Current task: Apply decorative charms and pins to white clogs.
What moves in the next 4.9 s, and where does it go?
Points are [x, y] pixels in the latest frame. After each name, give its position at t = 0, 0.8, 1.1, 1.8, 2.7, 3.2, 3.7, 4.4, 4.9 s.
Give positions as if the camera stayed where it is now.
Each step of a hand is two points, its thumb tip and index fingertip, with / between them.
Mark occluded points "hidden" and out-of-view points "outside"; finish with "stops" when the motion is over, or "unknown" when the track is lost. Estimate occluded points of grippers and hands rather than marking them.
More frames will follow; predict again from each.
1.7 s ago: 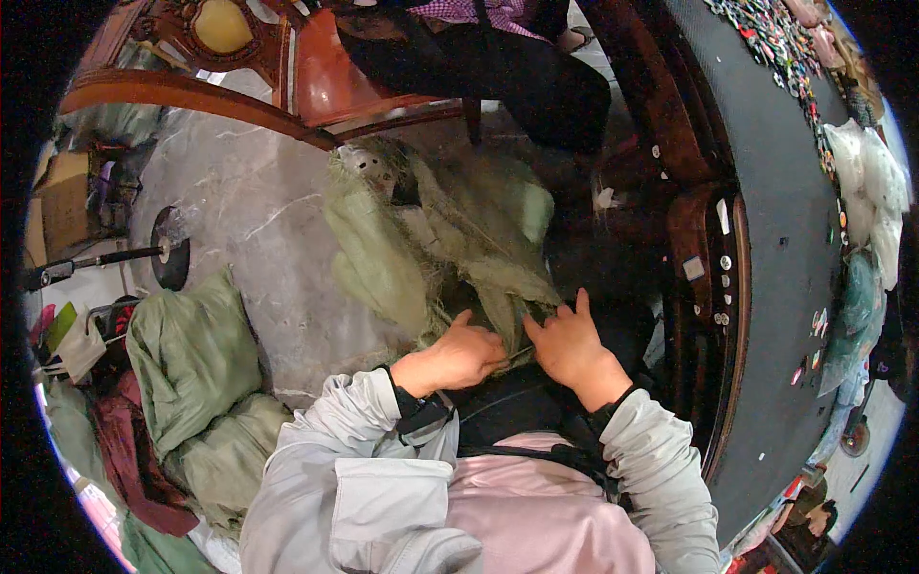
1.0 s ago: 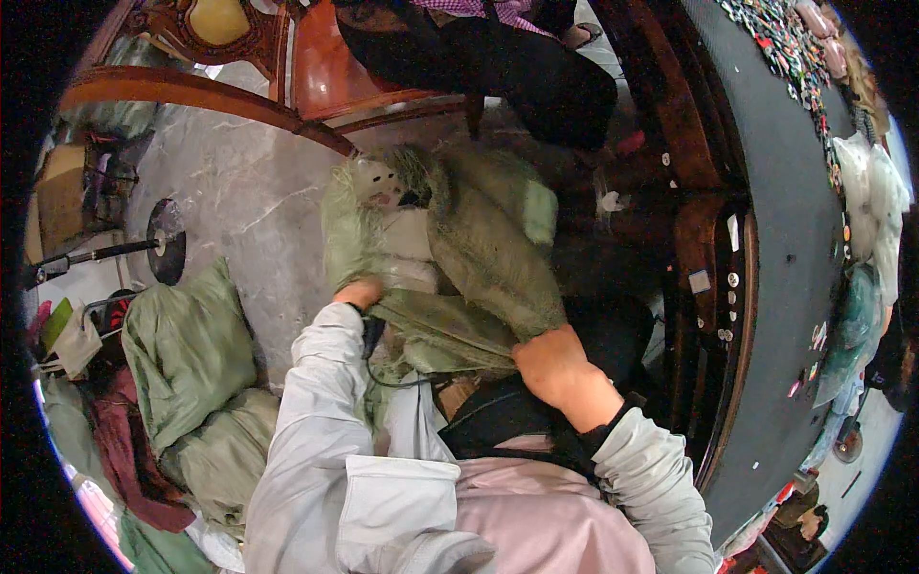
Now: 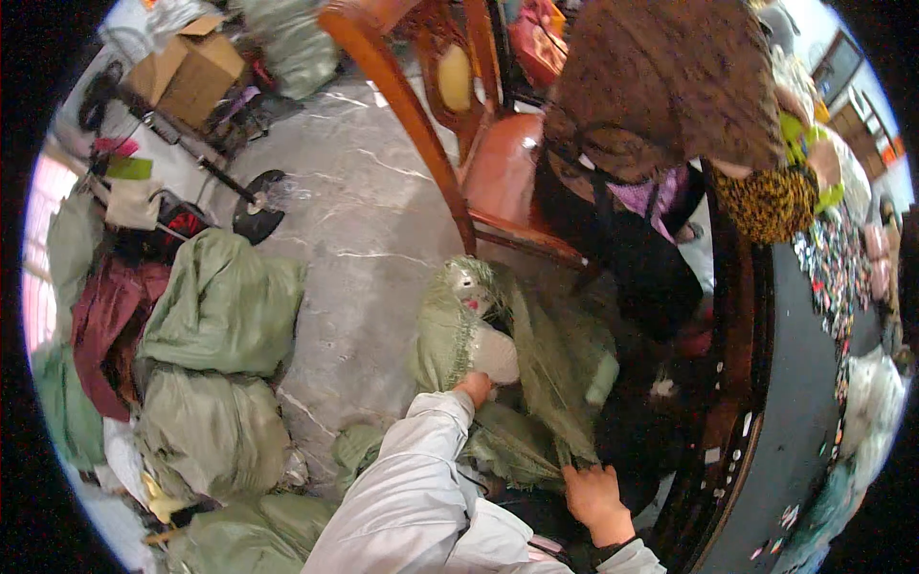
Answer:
green woven sack: [517, 373] [567, 495] outside outside outside outside outside hidden hidden
clear plastic bag: [492, 354] [583, 467] [719, 528] hidden hidden hidden hidden hidden hidden
white clog: hidden [615, 308] [776, 549] hidden outside outside hidden outside hidden
white clog: hidden [540, 425] [620, 561] hidden outside outside outside outside outside
left hand: [484, 392]/[483, 389] [486, 335]/[497, 318] [787, 502]/[792, 487] unknown
right hand: [571, 486]/[568, 472] [585, 510]/[592, 492] outside unknown

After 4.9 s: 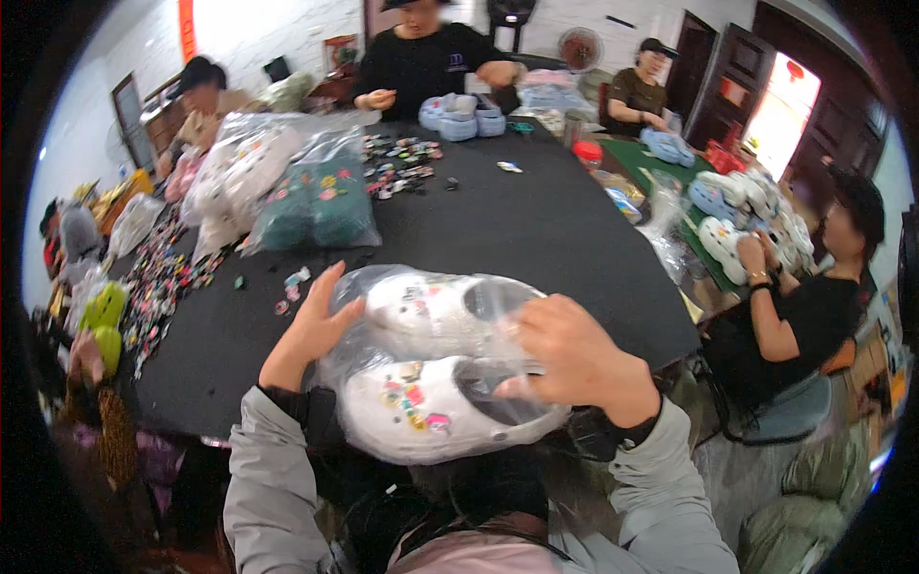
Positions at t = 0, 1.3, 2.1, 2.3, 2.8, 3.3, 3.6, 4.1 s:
clear plastic bag: [416, 359] [383, 389] [342, 257] [505, 324] [445, 362] [429, 393] [456, 321] [494, 352]
white clog: [452, 313] [569, 263] [539, 281] stops
white clog: [445, 406] [547, 343] [529, 333] stops
left hand: [359, 305]/[341, 267] [318, 426]/[313, 395] [217, 326]/[217, 308] [356, 361]/[349, 321] [356, 330]/[341, 264] [420, 344]/[448, 317] [446, 349]/[447, 341] [502, 404]/[524, 379]
right hand: [504, 389]/[514, 338] [595, 283]/[603, 281] [496, 349]/[550, 230] [421, 402]/[450, 252] [435, 419]/[437, 347] [453, 428]/[458, 385] [465, 356]/[472, 324] [508, 373]/[511, 323]

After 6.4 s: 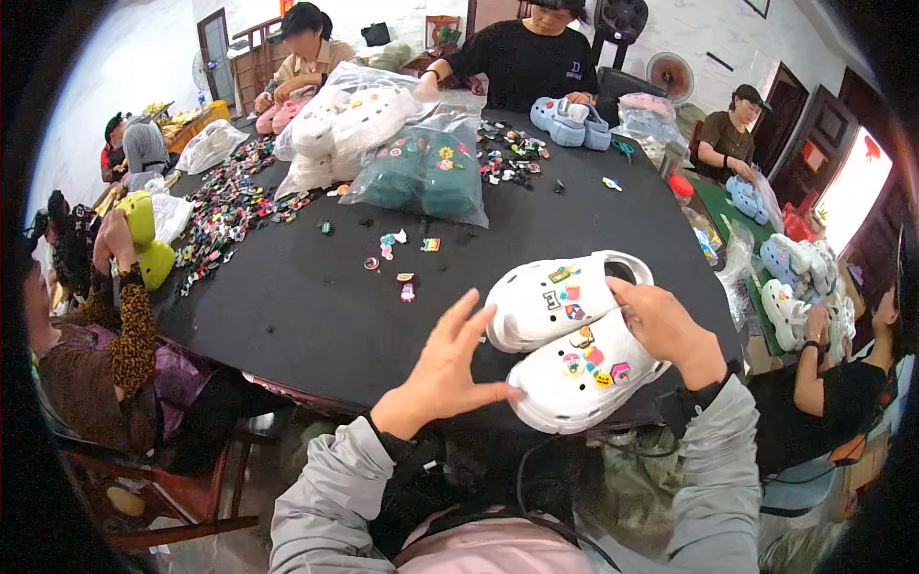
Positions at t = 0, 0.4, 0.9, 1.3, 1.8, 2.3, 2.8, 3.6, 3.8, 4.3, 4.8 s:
white clog: [586, 373] [585, 366] [588, 363] stops
tan and pink charm: [405, 277] [405, 277] [405, 277] [405, 277] [439, 236] [542, 270] [543, 268] hidden hidden [544, 264] [543, 265]
left hand: [509, 389]/[490, 306] [535, 399]/[517, 305] [537, 395]/[495, 296] [454, 316]/[450, 299] [437, 244]/[429, 244] [527, 278]/[530, 272] [523, 273]/[528, 270] [520, 305]/[522, 303] [522, 288]/[525, 281] [528, 269]/[521, 265] [535, 276]/[522, 267]
right hand: [623, 316]/[607, 276] [632, 298]/[617, 265] [603, 313]/[615, 275] [605, 315]/[615, 288] [594, 311]/[607, 284] stops

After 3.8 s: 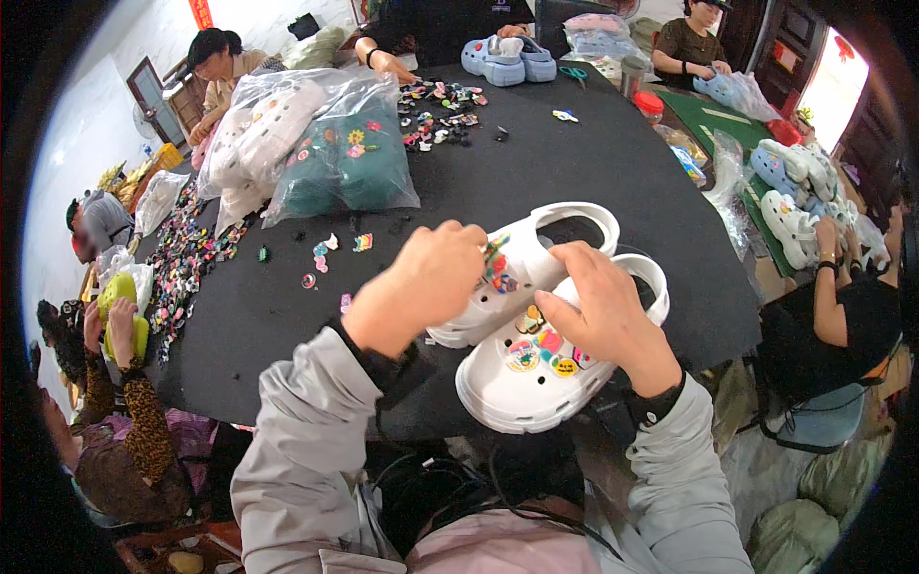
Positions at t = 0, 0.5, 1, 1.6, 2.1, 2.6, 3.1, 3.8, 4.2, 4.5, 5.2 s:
left hand: [466, 277]/[470, 267] [467, 253]/[461, 249] [478, 259]/[463, 251] [461, 246]/[466, 239] [477, 252]/[477, 249] [473, 273]/[475, 270] [464, 285]/[471, 275] [472, 273]/[458, 270] [466, 267]/[474, 253] [473, 261]/[472, 252] [470, 264]/[461, 261]

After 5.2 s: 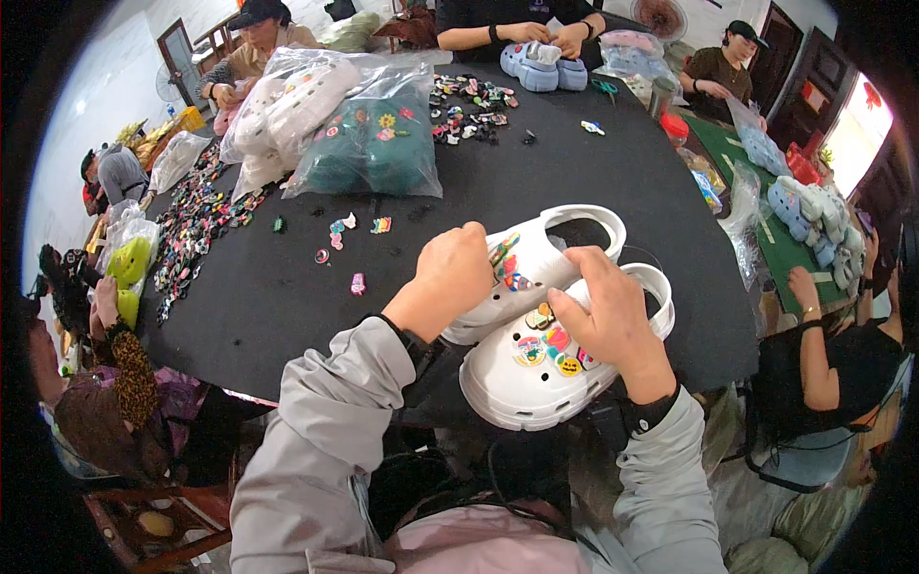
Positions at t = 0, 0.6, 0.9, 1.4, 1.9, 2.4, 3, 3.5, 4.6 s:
green charm: [280, 224] [280, 224] [280, 224] [280, 224] [275, 224] [304, 220] [563, 388] [550, 392] [582, 365]
left hand: [481, 257]/[473, 254] [326, 246]/[324, 237] [308, 241]/[310, 233] [329, 259]/[317, 256] [270, 233]/[265, 222] [306, 226]/[303, 212] [531, 400]/[537, 383] [516, 390]/[519, 375] [527, 368]/[523, 362]

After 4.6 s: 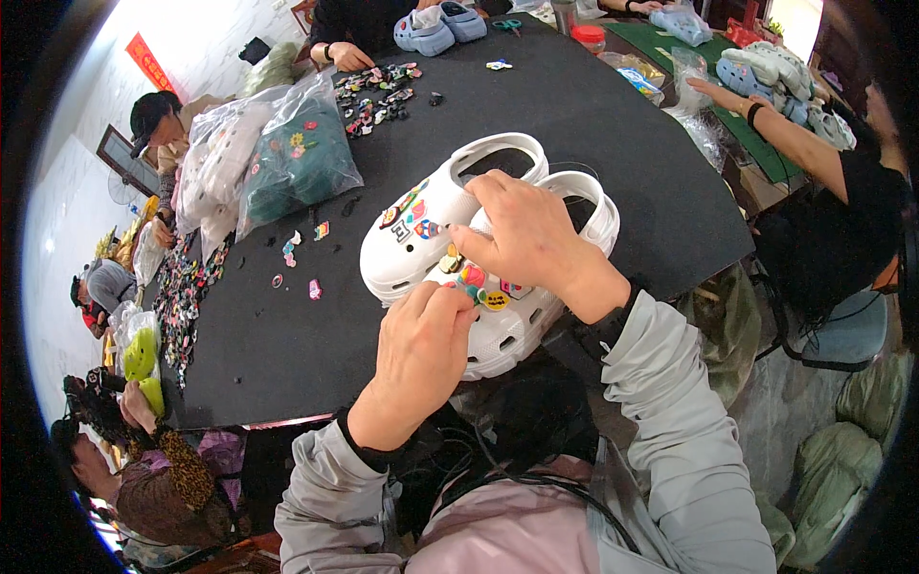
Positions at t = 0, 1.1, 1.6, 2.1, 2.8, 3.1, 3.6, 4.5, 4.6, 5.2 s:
white clog: [435, 215] [421, 222] [432, 223] [426, 216] [729, 77] [761, 122] [709, 124] [660, 138] stops
white clog: [505, 287] [487, 291] [498, 298] [486, 291] [730, 151] [753, 166] [731, 153] [699, 187] stops
green charm: [471, 294] [473, 298] [474, 300] [734, 79] [734, 79] [734, 79] hidden hidden hidden hidden
left hand: [472, 317]/[464, 311] [457, 317]/[458, 307] [460, 339]/[470, 324] [451, 348]/[471, 323] [443, 365]/[429, 336] [438, 364]/[428, 337] [458, 360]/[443, 335] [367, 329]/[352, 315] [323, 338]/[309, 327] [235, 265]/[238, 259]
right hand: [460, 233]/[478, 192] [462, 237]/[482, 206] [461, 236]/[483, 202] [459, 234]/[481, 200] [744, 113]/[755, 119] [783, 146]/[790, 154] [737, 145]/[749, 145] [557, 290]/[551, 260] [548, 300]/[546, 273] [565, 288]/[565, 273]

